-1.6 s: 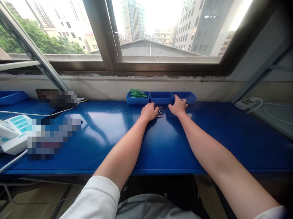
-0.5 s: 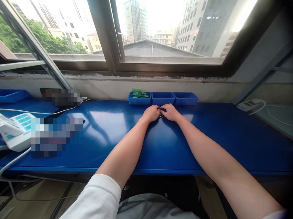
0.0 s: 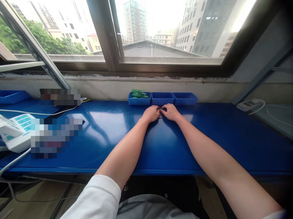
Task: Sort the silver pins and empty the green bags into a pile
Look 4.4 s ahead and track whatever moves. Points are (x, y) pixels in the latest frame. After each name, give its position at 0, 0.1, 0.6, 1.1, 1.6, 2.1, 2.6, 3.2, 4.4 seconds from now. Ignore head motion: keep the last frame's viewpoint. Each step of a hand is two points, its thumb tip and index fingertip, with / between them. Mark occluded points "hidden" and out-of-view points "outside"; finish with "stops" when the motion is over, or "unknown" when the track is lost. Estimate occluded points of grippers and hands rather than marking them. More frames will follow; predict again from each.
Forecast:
silver pin: hidden hidden hidden (161, 107) (160, 106) (160, 104) (175, 97) hidden hidden
left hand: (159, 110)/(160, 109) (158, 110)/(160, 109) (159, 109)/(160, 108) (160, 108)/(162, 109) (159, 106)/(160, 107) (156, 105)/(158, 103) (151, 108)/(153, 103) (161, 109)/(156, 105) (163, 110)/(158, 108)
right hand: (161, 110)/(161, 110) (161, 110)/(162, 111) (162, 108)/(163, 110) (163, 105)/(163, 109) (162, 106)/(161, 106) (164, 105)/(163, 104) (176, 102)/(177, 97) (174, 104)/(177, 97) (173, 106)/(182, 98)

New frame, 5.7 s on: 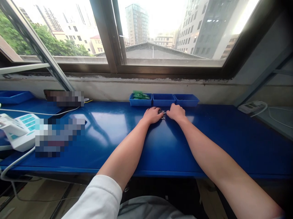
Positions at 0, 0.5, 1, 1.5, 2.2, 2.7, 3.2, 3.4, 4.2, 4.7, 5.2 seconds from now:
silver pin: hidden hidden (162, 108) (168, 103) hidden hidden hidden hidden hidden hidden hidden
left hand: (164, 113)/(161, 110) (163, 111)/(161, 110) (162, 108)/(162, 110) (160, 107)/(159, 106) (158, 108)/(157, 107) (158, 111)/(159, 111) (159, 111)/(161, 111) (159, 111)/(161, 111) (163, 110)/(164, 108) (159, 107)/(160, 108) (159, 107)/(159, 108)
right hand: (168, 111)/(171, 109) (168, 107)/(168, 108) (163, 105)/(166, 108) (170, 102)/(170, 103) (177, 102)/(182, 95) (165, 109)/(164, 106) (161, 112)/(162, 111) (162, 112)/(162, 112) (164, 106)/(164, 107) (164, 105)/(165, 105) (165, 106)/(164, 104)

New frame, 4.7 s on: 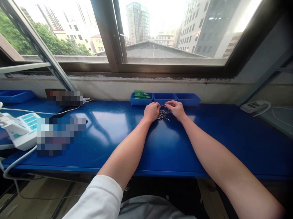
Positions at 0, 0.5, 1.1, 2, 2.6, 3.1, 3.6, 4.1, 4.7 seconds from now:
silver pin: hidden hidden hidden hidden hidden (164, 106) (163, 105) (163, 105) (167, 100)
right hand: (165, 105)/(166, 104) (166, 106)/(165, 104) (174, 106)/(179, 96) (161, 113)/(160, 114) (163, 108)/(161, 109) (165, 104)/(165, 105) (166, 104)/(166, 104) (165, 105)/(165, 104) (170, 103)/(169, 99)

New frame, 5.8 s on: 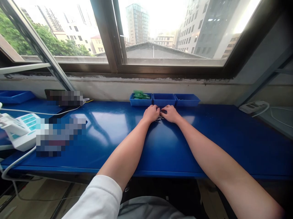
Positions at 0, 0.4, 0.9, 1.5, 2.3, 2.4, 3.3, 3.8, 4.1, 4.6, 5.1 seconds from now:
silver pin: hidden hidden hidden (163, 107) (162, 106) (162, 106) (172, 96) hidden hidden hidden hidden
left hand: (159, 108)/(159, 110) (162, 109)/(161, 112) (161, 107)/(162, 106) (161, 106)/(162, 105) (160, 106)/(160, 108) (159, 106)/(160, 108) (159, 106)/(158, 104) (159, 106)/(158, 104) (159, 106)/(158, 105) (158, 107)/(158, 109) (158, 107)/(159, 109)
right hand: (160, 113)/(161, 112) (162, 111)/(161, 113) (163, 107)/(162, 109) (164, 104)/(164, 110) (165, 104)/(164, 105) (165, 104)/(164, 105) (173, 100)/(174, 96) (172, 103)/(178, 96) (170, 104)/(176, 97) (160, 114)/(161, 108) (161, 113)/(160, 112)

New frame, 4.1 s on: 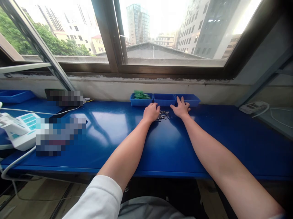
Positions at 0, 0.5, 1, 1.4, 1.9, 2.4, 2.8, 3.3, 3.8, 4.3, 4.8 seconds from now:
silver pin: hidden hidden hidden hidden (163, 107) (163, 107) (162, 107) (165, 106) (179, 98) hidden hidden
right hand: (171, 105)/(177, 97) (160, 114)/(161, 108) (161, 113)/(161, 112) (162, 110)/(161, 110) (164, 106)/(163, 107) (164, 106)/(164, 106) (164, 108)/(163, 107) (167, 106)/(167, 105) (180, 103)/(181, 96) (178, 105)/(181, 97) (169, 107)/(172, 97)

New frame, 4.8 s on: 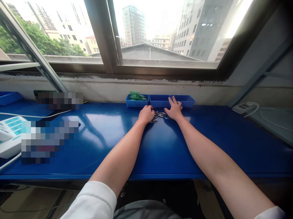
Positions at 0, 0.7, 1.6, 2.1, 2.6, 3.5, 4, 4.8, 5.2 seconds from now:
silver pin: hidden hidden (159, 108) (160, 106) (169, 99) hidden hidden hidden hidden
left hand: (152, 110)/(153, 109) (162, 118)/(160, 112) (158, 109)/(160, 110) (158, 108)/(158, 105) (154, 110)/(155, 108) (159, 112)/(156, 107) (161, 114)/(159, 112) (159, 110)/(161, 110) (157, 109)/(158, 110)
right hand: (165, 108)/(168, 98) (161, 112)/(161, 113) (159, 107)/(159, 109) (163, 107)/(162, 106) (170, 106)/(169, 100) (169, 108)/(168, 103) (162, 112)/(160, 113) (161, 108)/(161, 108) (162, 107)/(162, 109)

